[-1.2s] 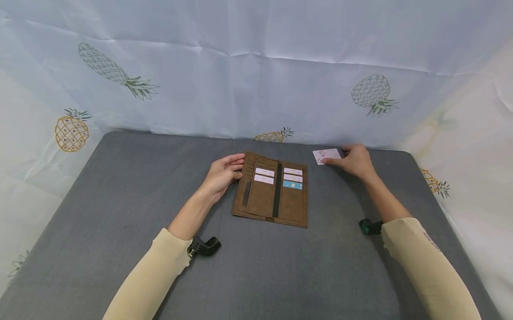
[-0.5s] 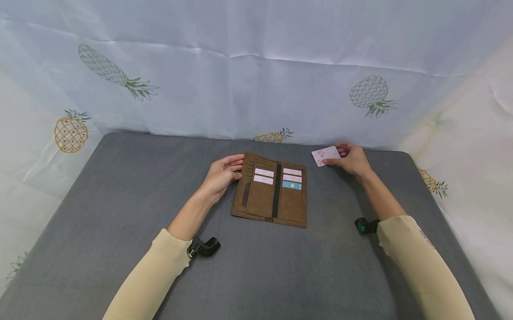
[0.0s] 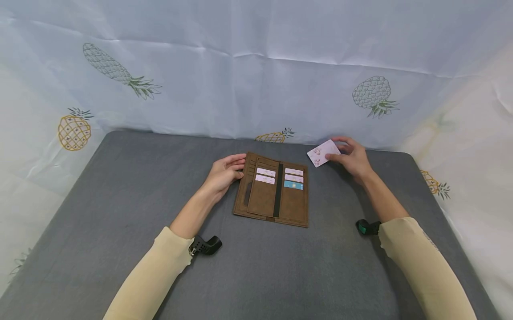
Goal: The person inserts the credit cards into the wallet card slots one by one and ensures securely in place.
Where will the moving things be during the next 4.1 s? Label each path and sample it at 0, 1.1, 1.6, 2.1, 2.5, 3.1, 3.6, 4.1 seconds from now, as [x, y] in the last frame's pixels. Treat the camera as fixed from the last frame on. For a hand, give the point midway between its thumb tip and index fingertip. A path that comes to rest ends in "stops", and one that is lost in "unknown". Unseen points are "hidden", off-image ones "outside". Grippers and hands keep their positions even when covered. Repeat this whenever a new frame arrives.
pink floral credit card: [323, 153] [280, 150] [274, 153] [272, 155] [270, 157] [266, 164] stops
right hand: [331, 147] [285, 143] [279, 145] [277, 150] [275, 153] [268, 164] [269, 165] [283, 156]

